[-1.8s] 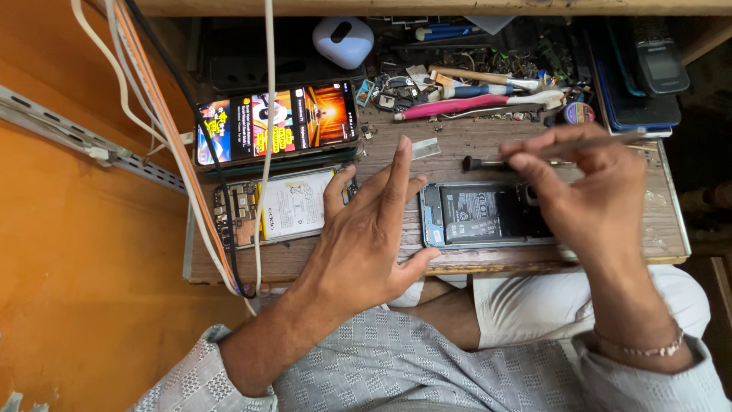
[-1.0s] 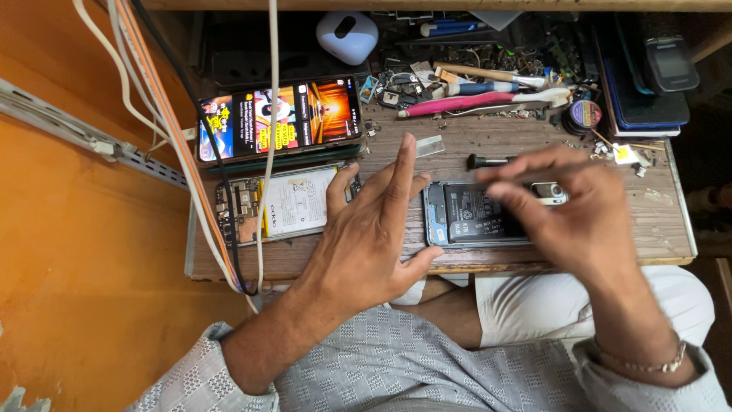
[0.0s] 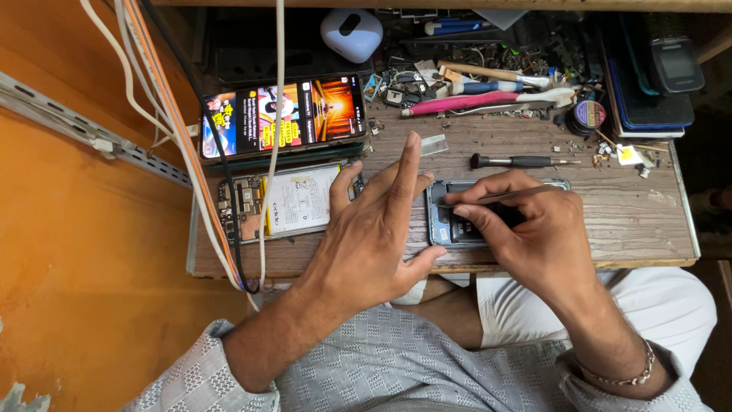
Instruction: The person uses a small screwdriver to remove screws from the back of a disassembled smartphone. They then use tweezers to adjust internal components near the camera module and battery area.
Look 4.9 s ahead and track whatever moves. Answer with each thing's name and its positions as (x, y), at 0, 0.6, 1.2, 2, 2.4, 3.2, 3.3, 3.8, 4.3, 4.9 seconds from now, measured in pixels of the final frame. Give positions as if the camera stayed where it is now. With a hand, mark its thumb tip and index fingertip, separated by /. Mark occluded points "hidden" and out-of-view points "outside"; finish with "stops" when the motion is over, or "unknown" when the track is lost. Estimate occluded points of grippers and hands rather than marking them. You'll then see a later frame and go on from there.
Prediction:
metal tweezers: (499, 197) (495, 193) (480, 180) (483, 174) (481, 181) (480, 187) (468, 193) (478, 181) (495, 212) (497, 195)
right hand: (461, 207)/(464, 196) (463, 206)/(463, 196) (454, 198)/(454, 190) (456, 204)/(452, 191) (460, 201)/(459, 191) (456, 206)/(453, 193) (455, 211)/(448, 198) (457, 197)/(460, 192) (461, 222)/(469, 205) (459, 214)/(464, 200)

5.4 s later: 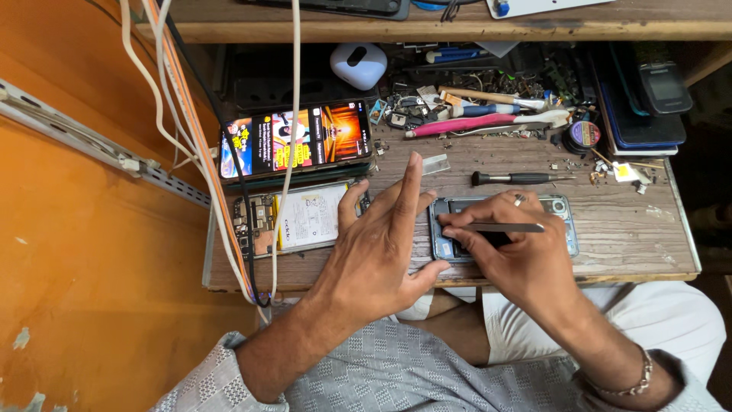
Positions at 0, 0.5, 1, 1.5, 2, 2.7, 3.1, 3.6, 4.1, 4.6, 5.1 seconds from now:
metal tweezers: (494, 227) (550, 177) (588, 146) (510, 228) (497, 228) (468, 229) (470, 205) (488, 218) (489, 214) (495, 218) (572, 150)
right hand: (452, 232)/(464, 218) (505, 178)/(517, 169) (547, 148)/(545, 139) (482, 237)/(484, 225) (469, 239)/(472, 225) (463, 271)/(446, 242) (451, 220)/(448, 213) (474, 232)/(471, 222) (467, 236)/(465, 223) (470, 232)/(469, 228) (537, 158)/(541, 157)

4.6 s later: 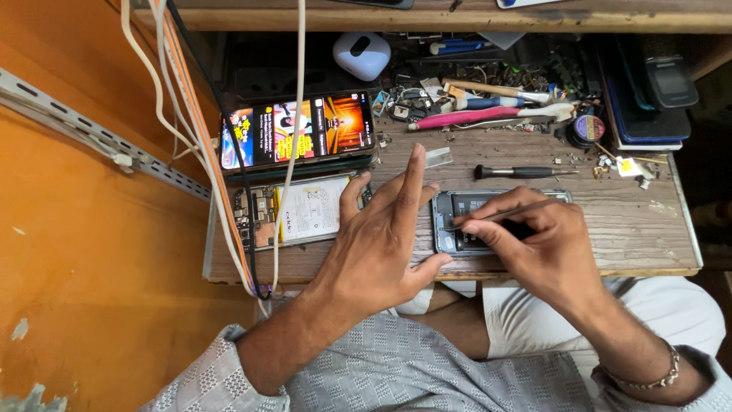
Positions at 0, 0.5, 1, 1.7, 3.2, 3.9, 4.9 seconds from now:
metal tweezers: (499, 214) (577, 147) (555, 198) (501, 245) (669, 179) (646, 188) (642, 180)
left hand: (447, 265)/(407, 148) (445, 262)/(410, 150) (445, 263)/(407, 148) (442, 264)/(407, 149) (471, 267)/(457, 151) (498, 264)/(504, 154) (499, 263)/(509, 153)
right hand: (473, 228)/(472, 224) (541, 155)/(545, 153) (524, 204)/(530, 193) (469, 257)/(469, 248) (612, 184)/(621, 171) (604, 197)/(603, 193) (600, 196)/(595, 199)

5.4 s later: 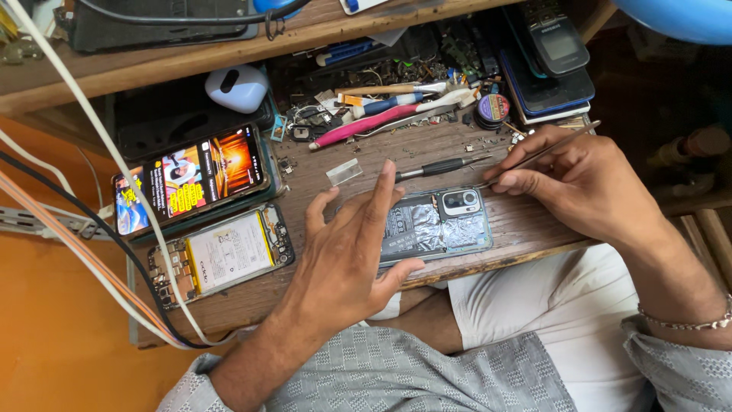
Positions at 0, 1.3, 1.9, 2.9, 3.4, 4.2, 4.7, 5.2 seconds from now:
metal tweezers: (539, 154) (527, 148) (508, 127) (549, 196) (536, 205) (547, 182) (551, 197) (554, 205)
right hand: (502, 181)/(500, 178) (491, 163)/(489, 159) (469, 146)/(468, 136) (514, 207)/(523, 222) (509, 218)/(505, 210) (510, 200)/(512, 198) (511, 210)/(510, 205) (514, 211)/(511, 200)

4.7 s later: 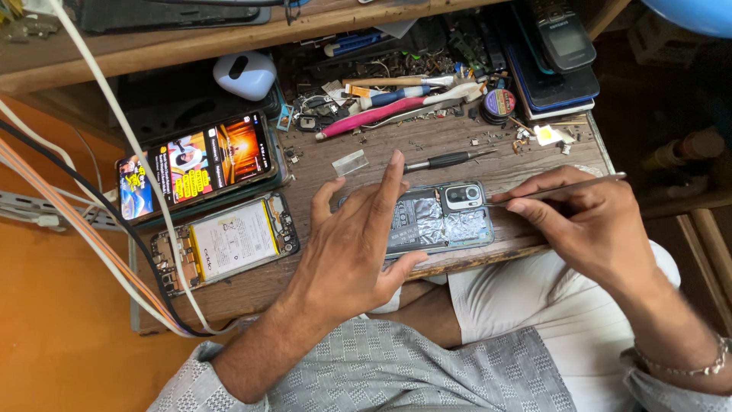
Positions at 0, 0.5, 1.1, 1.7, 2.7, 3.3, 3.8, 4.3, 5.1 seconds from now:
metal tweezers: (556, 190) (560, 198) (478, 129) (569, 216) hidden (555, 214) (559, 223) (532, 220) (490, 217)
right hand: (516, 203)/(515, 198) (520, 204)/(517, 193) (448, 140)/(452, 144) (529, 224)/(525, 214) (533, 250)/(500, 229) (522, 234)/(515, 226) (525, 234)/(524, 234) (534, 257)/(500, 235) (507, 245)/(484, 228)

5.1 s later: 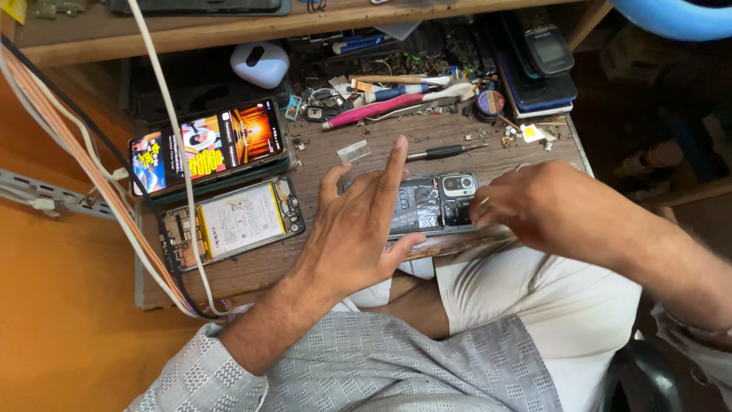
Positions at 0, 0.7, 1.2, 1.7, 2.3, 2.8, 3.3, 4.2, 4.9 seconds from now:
metal tweezers: (485, 203) (537, 194) (549, 208) (551, 208) (481, 118) (493, 117) (480, 121) (527, 214) (513, 239)
right hand: (499, 228)/(479, 212) (509, 212)/(502, 204) (511, 223)/(504, 211) (514, 221)/(509, 210) (450, 132)/(450, 128) (453, 132)/(449, 123) (451, 137)/(459, 124) (491, 225)/(489, 216) (483, 243)/(482, 229)

